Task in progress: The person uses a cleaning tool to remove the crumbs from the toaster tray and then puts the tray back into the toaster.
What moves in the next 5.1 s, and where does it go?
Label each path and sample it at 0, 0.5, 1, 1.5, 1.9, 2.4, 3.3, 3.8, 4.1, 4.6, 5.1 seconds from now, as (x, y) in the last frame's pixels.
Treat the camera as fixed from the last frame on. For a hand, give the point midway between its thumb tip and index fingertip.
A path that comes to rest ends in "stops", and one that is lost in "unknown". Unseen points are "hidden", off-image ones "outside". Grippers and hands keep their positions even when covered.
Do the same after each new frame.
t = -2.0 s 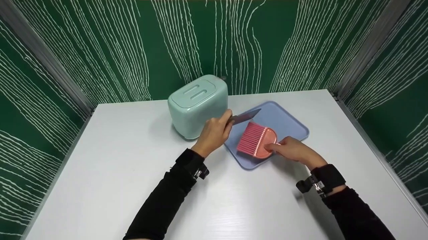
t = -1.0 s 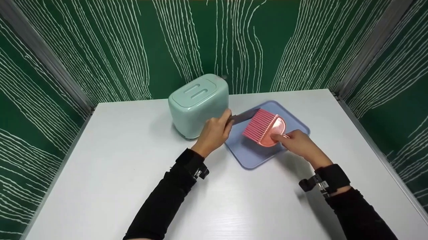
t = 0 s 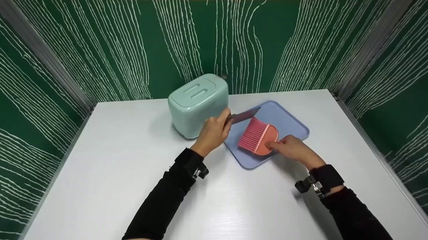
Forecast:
pink and orange hand brush: (261, 138) (258, 140) (262, 129) (266, 130) (265, 135) (264, 136) (271, 130) (281, 126) (290, 124) (318, 121) (320, 124)
right hand: (283, 147) (281, 148) (284, 141) (288, 141) (287, 144) (288, 145) (292, 142) (298, 138) (306, 135) (331, 132) unknown

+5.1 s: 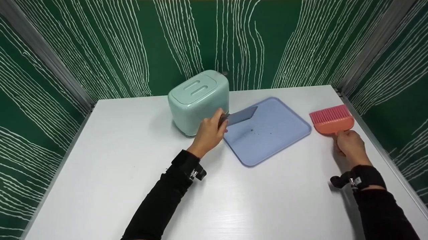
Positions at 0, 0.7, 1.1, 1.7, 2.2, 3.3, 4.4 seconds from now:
metal toaster crumb tray: (240, 116) (240, 115) (235, 114) (207, 107) (177, 113) (149, 135) (161, 140)
left hand: (235, 118) (235, 117) (231, 116) (201, 111) (170, 119) (146, 139) (157, 144)

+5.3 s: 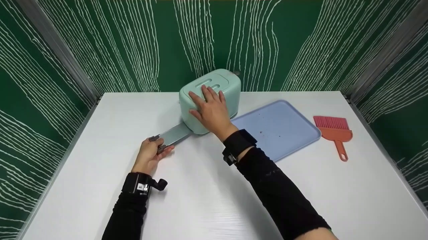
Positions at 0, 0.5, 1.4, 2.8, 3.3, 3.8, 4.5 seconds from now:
metal toaster crumb tray: (173, 136) (176, 134) (177, 132) (184, 130) stops
left hand: (171, 138) (176, 135) (174, 133) (190, 131) stops

